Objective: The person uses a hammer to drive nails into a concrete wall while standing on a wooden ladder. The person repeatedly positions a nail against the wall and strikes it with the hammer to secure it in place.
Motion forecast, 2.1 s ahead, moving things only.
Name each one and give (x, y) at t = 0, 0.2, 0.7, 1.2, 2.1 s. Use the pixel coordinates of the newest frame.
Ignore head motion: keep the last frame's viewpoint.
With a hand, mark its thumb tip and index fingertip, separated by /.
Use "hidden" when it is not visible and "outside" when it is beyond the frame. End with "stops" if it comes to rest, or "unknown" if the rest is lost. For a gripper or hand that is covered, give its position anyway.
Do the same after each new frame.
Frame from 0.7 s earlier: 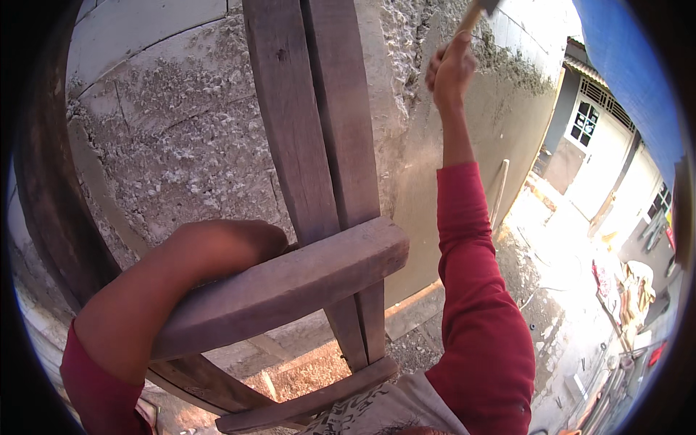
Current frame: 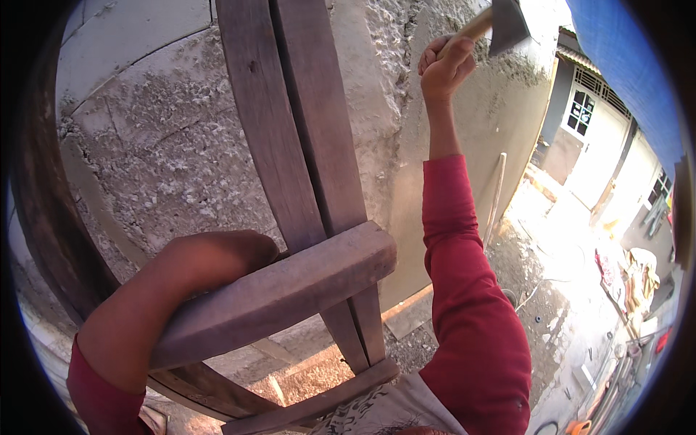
hatchet with wooden handle: (493, 21) (404, 85) (522, 32) outside (388, 92)
right hand: (459, 46)/(429, 59) (396, 88)/(391, 113) (467, 45)/(434, 38) outside/(428, 15) (398, 101)/(385, 121)

